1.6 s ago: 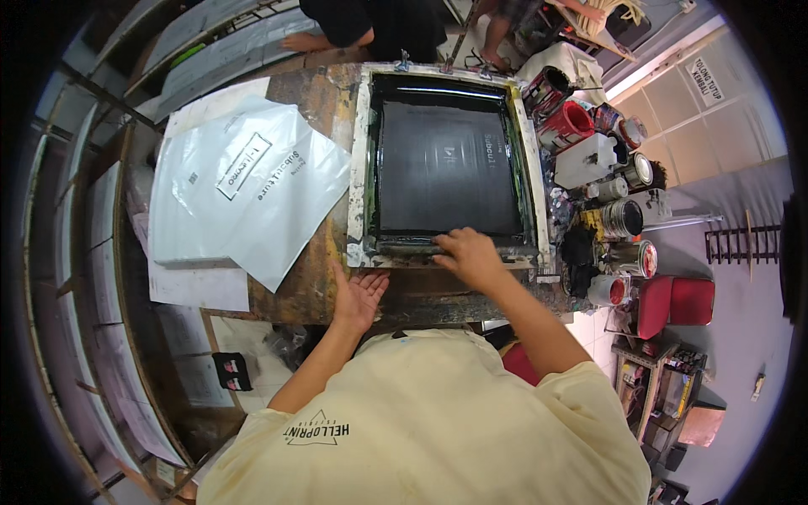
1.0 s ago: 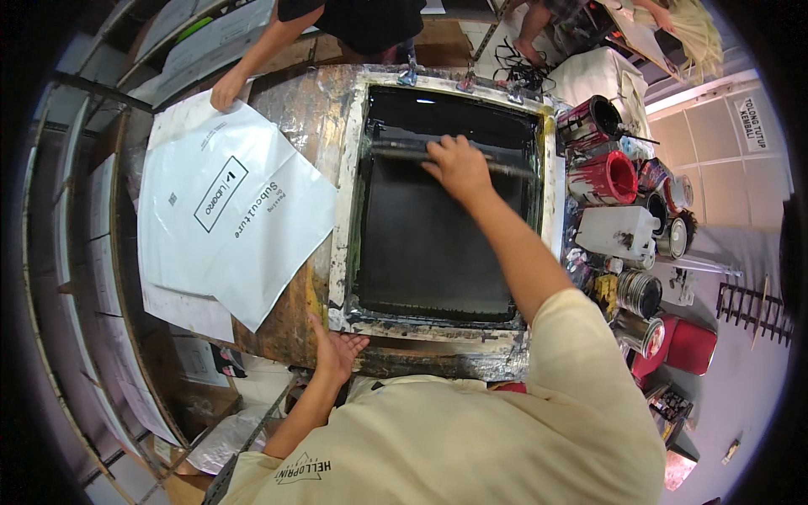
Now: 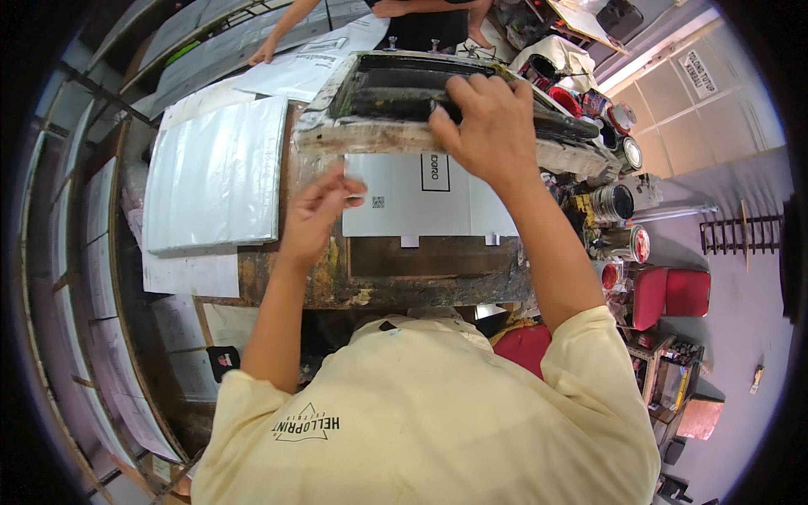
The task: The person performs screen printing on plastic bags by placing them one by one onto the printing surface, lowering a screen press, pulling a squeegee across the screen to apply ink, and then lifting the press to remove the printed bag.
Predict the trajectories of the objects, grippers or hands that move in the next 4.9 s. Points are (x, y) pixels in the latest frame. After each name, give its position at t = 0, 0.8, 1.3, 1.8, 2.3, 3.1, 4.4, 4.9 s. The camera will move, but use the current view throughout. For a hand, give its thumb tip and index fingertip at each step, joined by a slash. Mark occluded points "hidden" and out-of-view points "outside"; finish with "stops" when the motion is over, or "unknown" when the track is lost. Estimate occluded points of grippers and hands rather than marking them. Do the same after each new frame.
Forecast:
black ink-stained squeegee: (467, 111) (454, 15) (449, 30) (451, 42) (454, 190) (429, 119) (468, 76) (455, 31)
wooden screen printing frame: (448, 107) (426, 42) (406, 45) (405, 59) (429, 135) (426, 159) (439, 90) (427, 55)
white plastic mailer bag: (429, 192) (431, 164) (365, 172) (261, 179) (248, 172) stops
left hand: (327, 182)/(351, 187) (373, 172)/(366, 174) (242, 174)/(247, 173) (168, 153)/(160, 146) (289, 229)/(353, 220) (318, 253)/(348, 274) (343, 227)/(342, 221) (345, 230)/(342, 228)
right hand: (433, 112)/(455, 98) (438, 21)/(455, 8) (447, 35)/(465, 23) (460, 48)/(468, 24) (437, 199)/(441, 176) (413, 129)/(412, 112) (438, 82)/(456, 67) (440, 30)/(456, 11)

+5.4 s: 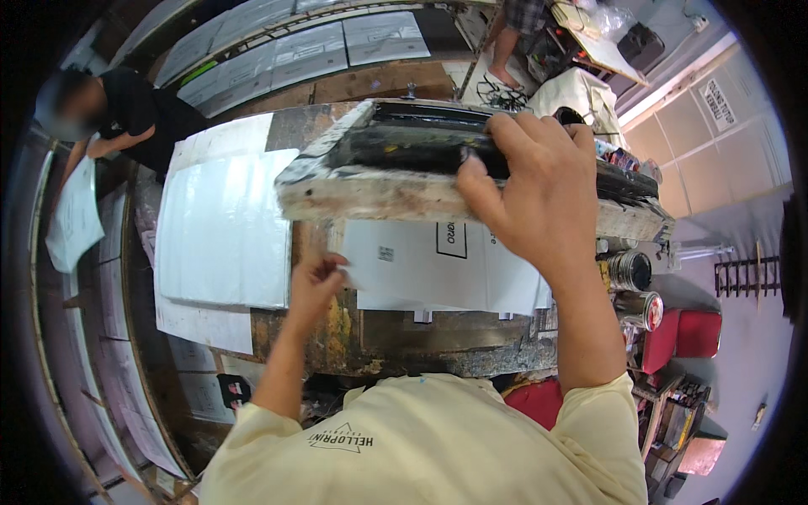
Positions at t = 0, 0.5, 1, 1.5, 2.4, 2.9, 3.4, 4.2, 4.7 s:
black ink-stained squeegee: (499, 162) (491, 158) (497, 169) (455, 310) (448, 153) (464, 309) (490, 200) (501, 120) (484, 153)
wooden screen printing frame: (467, 170) (437, 161) (444, 170) (451, 226) (442, 221) (456, 229) (463, 214) (461, 147) (433, 169)
white plastic mailer bag: (444, 255) (300, 229) (253, 227) (253, 233) (253, 233) (253, 233) (253, 233) hidden hidden
white plastic mailer bag: hidden (447, 266) (447, 266) (447, 266) (447, 266) (447, 266) (447, 266) (435, 243) (298, 240)
left hand: (339, 272)/(343, 263) (194, 232)/(197, 233) (266, 222)/(252, 204) (326, 313)/(376, 317) (323, 322)/(361, 324) (315, 317)/(366, 316) (364, 300)/(360, 293) (325, 274)/(328, 270) (191, 242)/(198, 235)
right hand: (471, 161)/(502, 149) (485, 171)/(504, 150) (491, 178)/(510, 130) (435, 323)/(441, 304) (427, 158)/(435, 149) (441, 308)/(455, 292) (458, 205)/(488, 190) (475, 122)/(502, 107) (481, 166)/(504, 149)

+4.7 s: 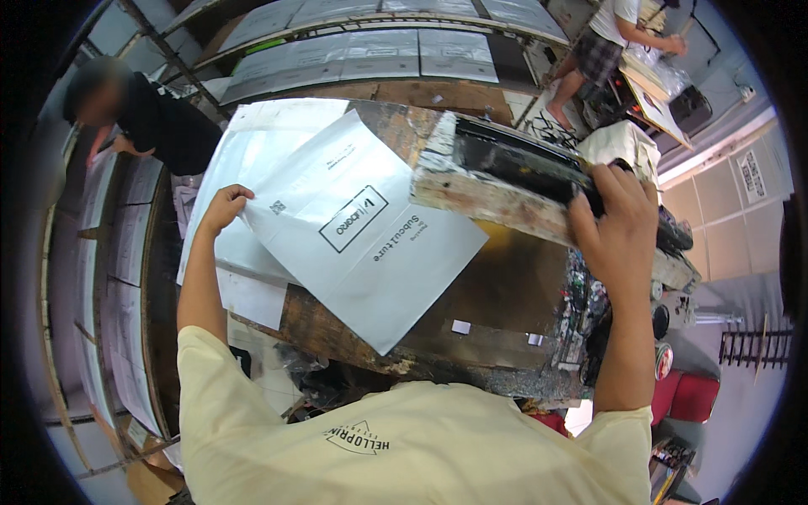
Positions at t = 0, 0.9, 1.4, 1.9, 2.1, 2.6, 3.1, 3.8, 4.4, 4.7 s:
black ink-stained squeegee: (581, 187) (573, 201) (590, 204) (590, 206) (587, 208) (589, 206) (587, 209) (592, 202) (594, 193) (590, 189)
wooden screen printing frame: (537, 189) (517, 189) (555, 208) (554, 208) (558, 212) (555, 213) (564, 219) (571, 225) (570, 220) (561, 217)
white plastic mailer bag: (360, 227) (271, 207) (255, 238) (255, 238) (255, 238) (255, 238) (255, 238) hidden hidden hidden
bunch of blank white plastic bags: hidden hidden hidden (305, 197) (290, 197) (266, 199) (269, 196) (374, 228) (479, 264) (489, 270)
left hand: (241, 203)/(250, 199) (250, 201)/(239, 187) (411, 290)/(404, 282) (356, 219)/(326, 208) (347, 217)/(322, 208) (324, 204)/(311, 208) (322, 197)/(316, 197) (451, 205)/(444, 204) (587, 253)/(580, 240) (600, 268)/(588, 250)
right hand: (578, 197)/(596, 187) (573, 213)/(588, 192) (568, 208)/(589, 197) (564, 204)/(583, 190) (565, 204)/(583, 189) (567, 205)/(586, 192) (560, 205)/(580, 193) (564, 193)/(585, 174) (576, 187)/(598, 185) (582, 190)/(604, 193)

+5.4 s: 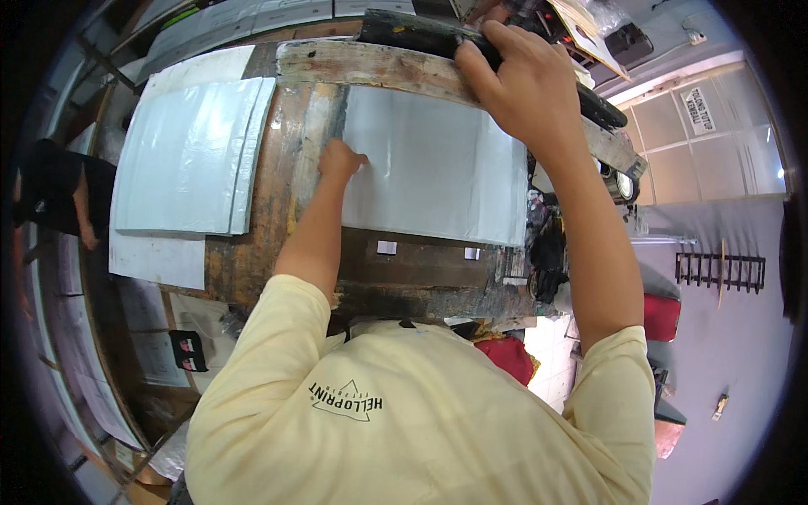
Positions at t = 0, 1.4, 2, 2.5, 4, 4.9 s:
wooden screen printing frame: (461, 78) (464, 86) (473, 91) (466, 83) (489, 82) (465, 76)
bunch of blank white plastic bags: (436, 167) (429, 172) (429, 177) (428, 177) (429, 202) (427, 173)
left hand: (363, 162)/(336, 149) (355, 159)/(340, 163) (364, 150)/(334, 135) (415, 202)/(408, 159) (486, 164)/(484, 145) (466, 266)/(480, 233)
right hand: (463, 50)/(484, 38) (469, 47)/(497, 59) (467, 51)/(493, 55) (461, 52)/(480, 36) (460, 25)/(504, 68) (473, 33)/(501, 56)

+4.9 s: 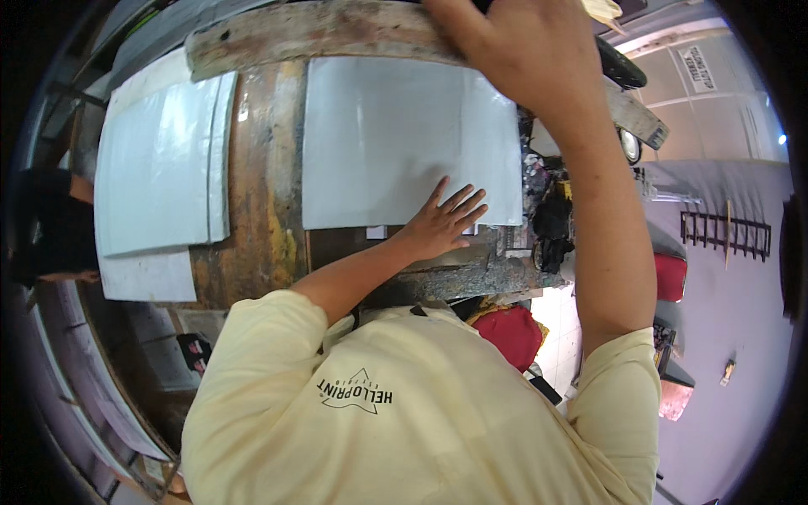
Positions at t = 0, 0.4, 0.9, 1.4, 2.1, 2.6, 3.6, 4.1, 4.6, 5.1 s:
black ink-stained squeegee: (492, 10) (476, 2) (480, 1) (484, 14) (418, 220) (398, 140) (420, 207) (477, 55) outside outside
wooden screen printing frame: (436, 35) (425, 39) (444, 38) (455, 51) (408, 130) (397, 133) (410, 127) (442, 78) outside (443, 15)
white plastic mailer bag: hidden hidden hidden hidden hidden hidden hidden (418, 183) (419, 114) (315, 163)
left hand: (464, 242)/(476, 206) (429, 230)/(437, 202) (352, 228)/(366, 215) (420, 222)/(418, 184) (271, 232)/(330, 231) (282, 239)/(324, 245) (266, 233)/(329, 231) (365, 245)/(323, 204) (362, 208)/(337, 183) (203, 230)/(188, 211)
right hand: outside/(483, 6) outside/(479, 1) outside (421, 4)/outside (392, 233)/(398, 213) (375, 158)/(376, 135) (392, 210)/(405, 192) (415, 45)/(450, 38) outside outside

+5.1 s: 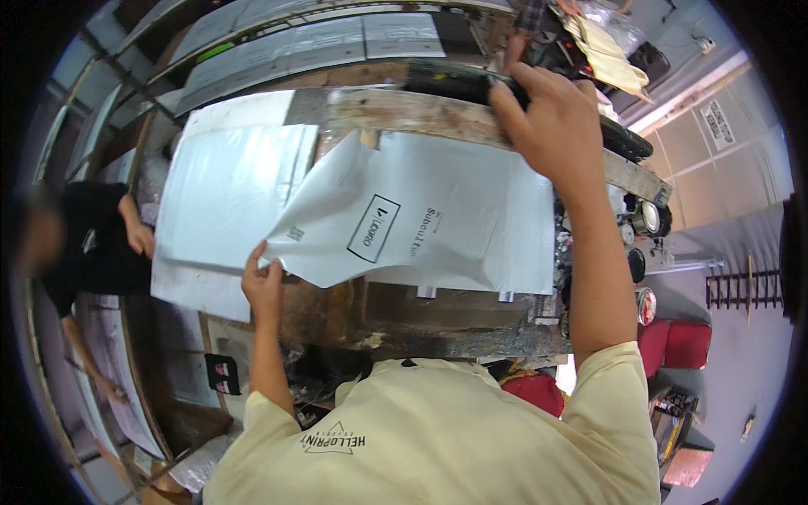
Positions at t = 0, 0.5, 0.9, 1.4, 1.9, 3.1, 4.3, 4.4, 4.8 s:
black ink-stained squeegee: (530, 95) (523, 128) (489, 215) (455, 292) (455, 167) (531, 173) (539, 75) (540, 77) (530, 104)
wooden screen printing frame: (499, 126) (499, 150) (472, 186) (456, 206) (451, 208) (510, 181) (504, 104) (504, 104) (498, 127)
white plastic mailer bag: (385, 225) (258, 253) (246, 261) (246, 261) (246, 261) hidden hidden hidden hidden
white plastic mailer bag: (499, 221) (499, 221) (499, 221) (499, 221) (499, 221) (499, 221) (467, 202) (438, 218) (284, 247)
left hand: (275, 261)/(264, 241) (163, 265)/(153, 250) (310, 246)/(363, 224) (335, 275)/(374, 286) (334, 289)/(358, 299) (302, 217)/(376, 186) (366, 248)/(362, 229) (331, 251)/(323, 231) (196, 263)/(182, 244)
right hand: (496, 89)/(517, 82) (493, 124)/(516, 120) (467, 224)/(479, 186) (438, 305)/(439, 283) (435, 176)/(439, 162) (494, 167)/(516, 158) (517, 70)/(532, 69) (518, 70)/(534, 70) (516, 98)/(532, 90)

